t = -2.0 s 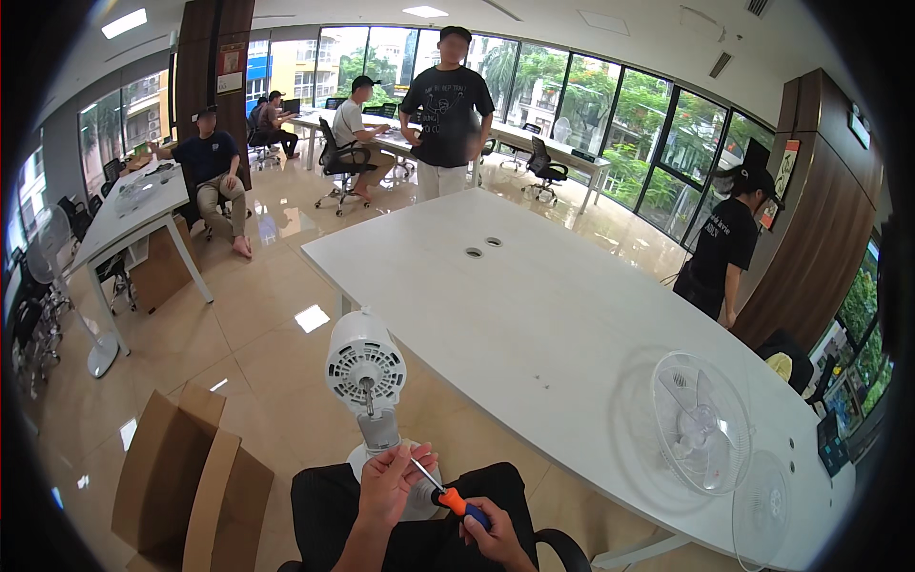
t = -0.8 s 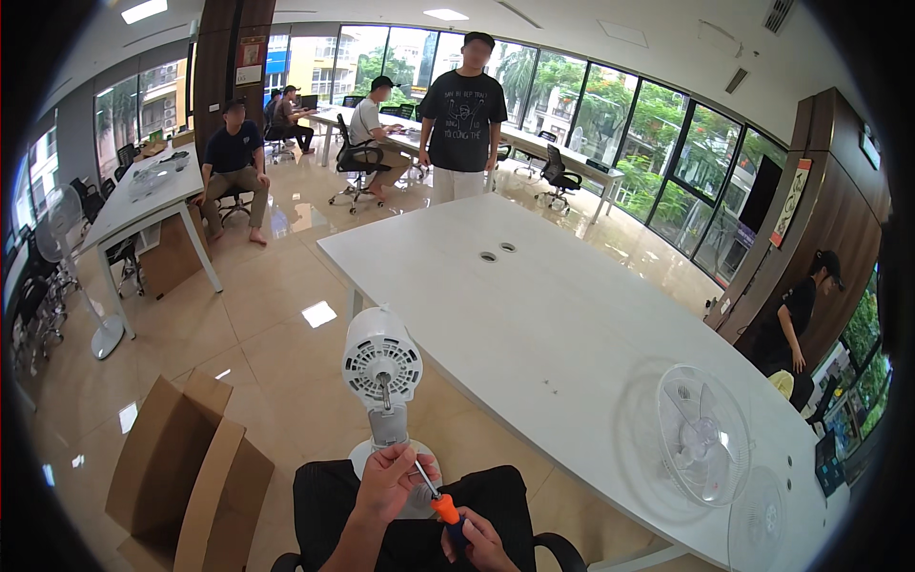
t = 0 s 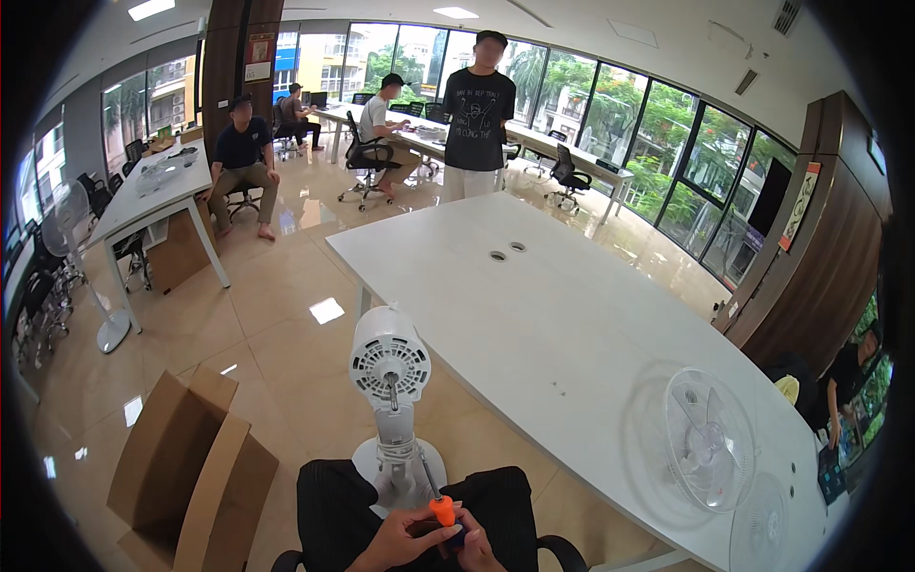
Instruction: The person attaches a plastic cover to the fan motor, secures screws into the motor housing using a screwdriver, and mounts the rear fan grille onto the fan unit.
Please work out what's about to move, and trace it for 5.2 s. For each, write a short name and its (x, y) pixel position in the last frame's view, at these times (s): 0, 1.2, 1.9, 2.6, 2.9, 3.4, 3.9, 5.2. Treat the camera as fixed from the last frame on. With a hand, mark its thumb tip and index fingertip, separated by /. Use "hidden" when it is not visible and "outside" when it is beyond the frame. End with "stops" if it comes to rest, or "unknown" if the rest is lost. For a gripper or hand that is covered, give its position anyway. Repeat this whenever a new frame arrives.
orange and blue screwdriver: (443, 511) (371, 512) (356, 499) (366, 465) (370, 457) (369, 449) (371, 445) (379, 428)
small metal screw: (422, 455) hidden (372, 441) (386, 400) (390, 397) (387, 393) stops
left hand: (454, 530)/(457, 513) (373, 526)/(377, 517) (356, 513)/(363, 504) (372, 479)/(363, 470) (377, 471)/(364, 462) (377, 462)/(362, 453) (379, 459)/(362, 449) (384, 452)/(368, 438)
right hand: (474, 533)/(450, 503) (403, 410)/(412, 316) (412, 402)/(402, 327) (408, 393)/(398, 323) stops

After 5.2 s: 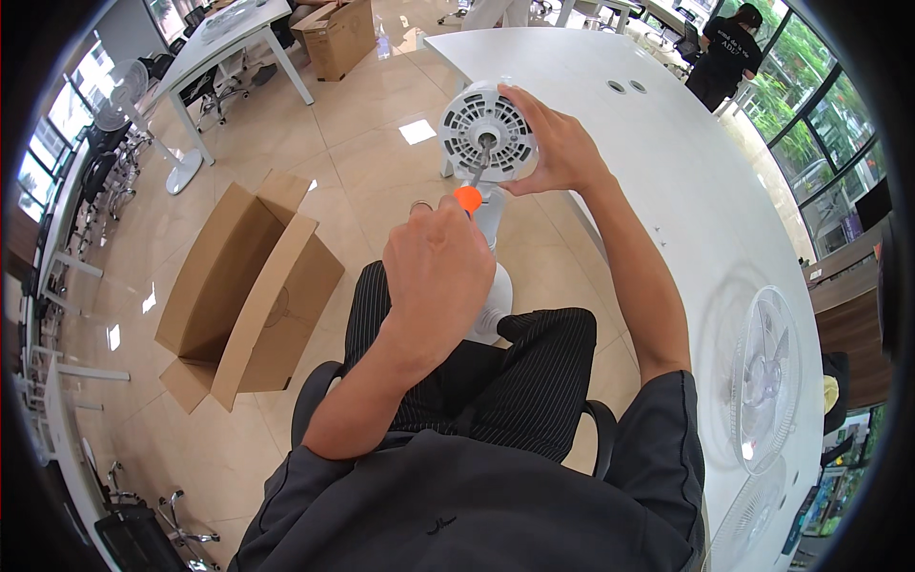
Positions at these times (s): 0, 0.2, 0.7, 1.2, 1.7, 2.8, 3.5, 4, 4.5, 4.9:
orange and blue screwdriver: (467, 200) (474, 196) (472, 203) (464, 205) (470, 206) (457, 205) (471, 212) (477, 211) (499, 214) (510, 210)
left hand: (467, 231)/(451, 212) (475, 228)/(459, 208) (478, 243)/(470, 211) (480, 232)/(452, 215) (490, 239)/(458, 217) (467, 219)/(427, 245) (468, 218)/(482, 256) (491, 242)/(463, 234) (504, 271)/(493, 232) (469, 173)/(458, 139)
right hand: (505, 183)/(503, 89) (506, 183)/(507, 89) (504, 183)/(506, 89) (508, 185)/(508, 91) (510, 185)/(510, 92) (507, 182)/(504, 88) (507, 182)/(518, 94) (482, 302)/(501, 251) (489, 276)/(518, 239) (511, 245)/(546, 237)

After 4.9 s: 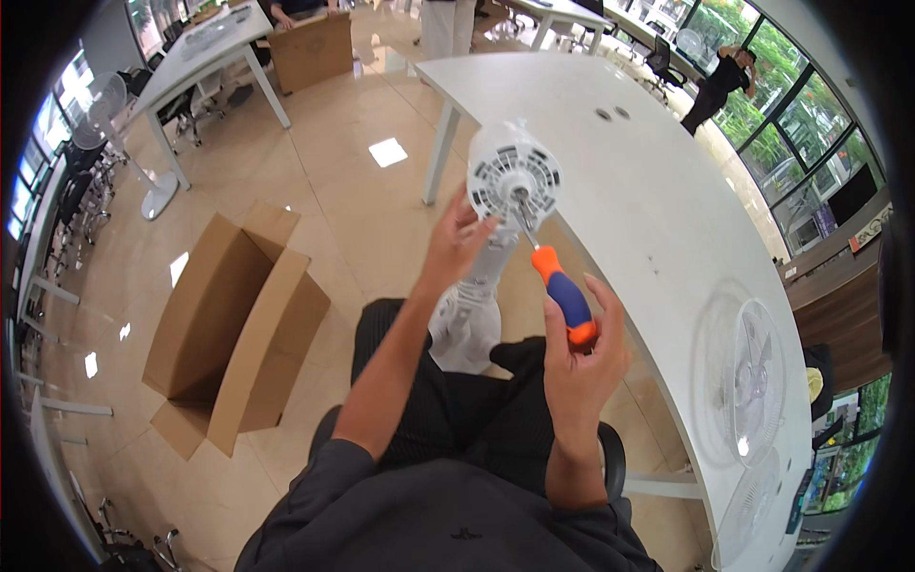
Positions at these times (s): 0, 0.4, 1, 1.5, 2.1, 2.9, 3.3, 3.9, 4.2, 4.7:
orange and blue screwdriver: (550, 270) (541, 282) (545, 279) (554, 278) (549, 273) (546, 279) (537, 274) (534, 281) stops
left hand: (492, 222)/(477, 184) (494, 222)/(480, 187) (506, 214)/(491, 180) (510, 218)/(485, 176) (501, 217)/(479, 174) (495, 248)/(487, 239) (520, 263)/(547, 277) (518, 265)/(547, 272) (518, 261)/(548, 274) (521, 267)/(552, 280)
right hand: (553, 305)/(583, 295) (537, 313)/(566, 298) (551, 305)/(577, 298) (558, 298)/(588, 296) (551, 293)/(588, 293) (555, 298)/(582, 297) (541, 323)/(583, 300) stops

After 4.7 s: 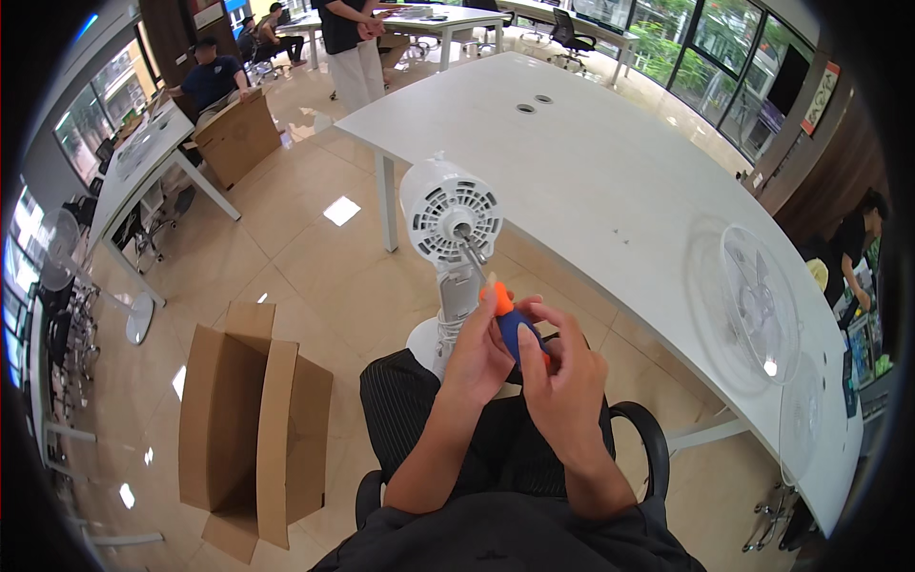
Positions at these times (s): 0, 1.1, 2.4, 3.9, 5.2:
orange and blue screwdriver: (503, 306) (518, 417) (517, 414) (473, 372) (476, 315)
small metal screw: (626, 242) (628, 243) (559, 343) hidden (441, 245)
left hand: (481, 294)/(517, 294) (538, 407)/(533, 431) (523, 408)/(535, 419) (465, 358)/(487, 353) (452, 294)/(493, 297)
right hand: (517, 343)/(539, 311) (624, 243)/(629, 244) (563, 329)/(553, 348) (495, 433)/(508, 353) (497, 372)/(490, 351)

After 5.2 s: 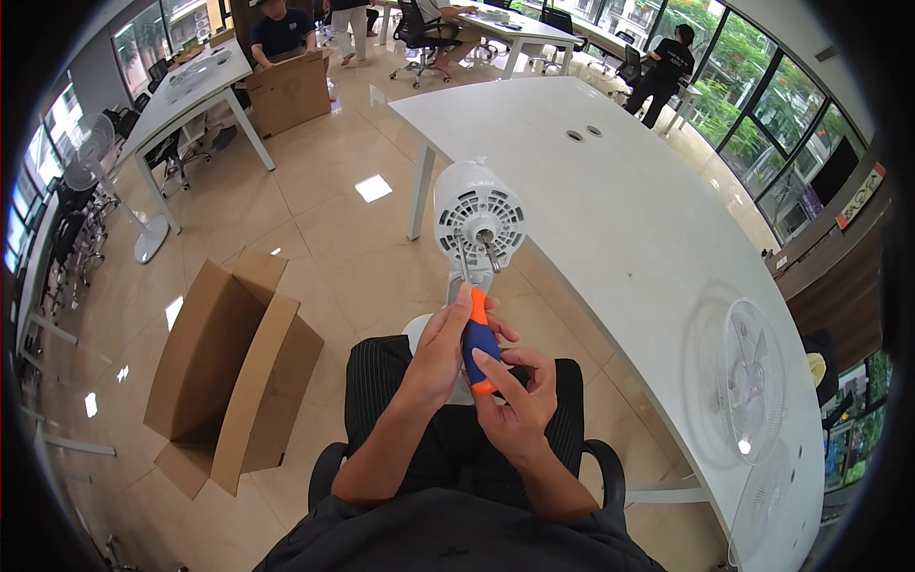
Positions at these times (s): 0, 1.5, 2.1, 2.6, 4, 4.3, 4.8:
orange and blue screwdriver: (476, 317) (480, 297) (478, 297) (480, 295) (477, 302) (462, 324) (451, 411)
left hand: (459, 292)/(496, 305) (453, 287)/(493, 287) (452, 286)/(492, 290) (452, 281)/(494, 287) (459, 285)/(492, 285) (473, 299)/(480, 324) (470, 392)/(468, 416)
right hand: (481, 376)/(480, 354) (472, 354)/(501, 338) (470, 358)/(508, 343) (468, 357)/(512, 342) (458, 351)/(496, 316) (451, 395)/(479, 353) (636, 291)/(653, 284)

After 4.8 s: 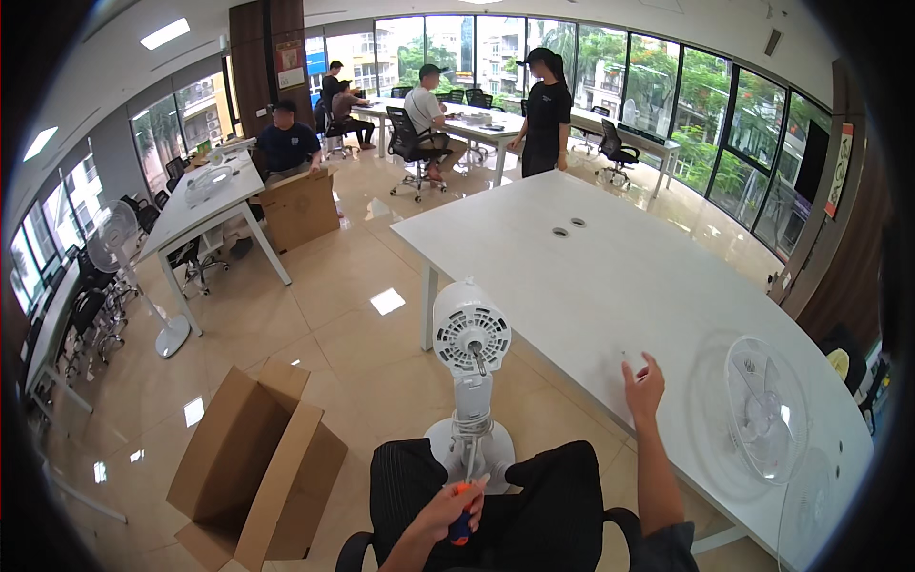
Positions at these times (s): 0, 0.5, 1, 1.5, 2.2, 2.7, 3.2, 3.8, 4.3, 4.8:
orange and blue screwdriver: (463, 496) (476, 539) (488, 557) (488, 557) (499, 560) (497, 569) (502, 571) outside (467, 566) (537, 471)
small metal screw: (623, 353) (628, 355) (624, 351) (525, 496) (522, 529) (529, 542) (531, 545) (525, 552) (471, 490) (486, 396)
left hand: (479, 479)/(479, 500) (495, 520)/(493, 537) (511, 546)/(504, 560) (490, 534)/(501, 553) (505, 546)/(508, 565) (510, 557)/(510, 571) (511, 559)/outside (507, 563)/outside (463, 543)/(483, 565) (502, 443)/(547, 449)
right hand: (627, 365)/(643, 354) (620, 355)/(628, 349) (619, 348)/(621, 348) (539, 471)/(531, 479) (533, 506)/(523, 514) (538, 515)/(527, 527) (540, 520)/(531, 530) (537, 525)/(520, 534) (497, 510)/(475, 492) (505, 523)/(560, 488)

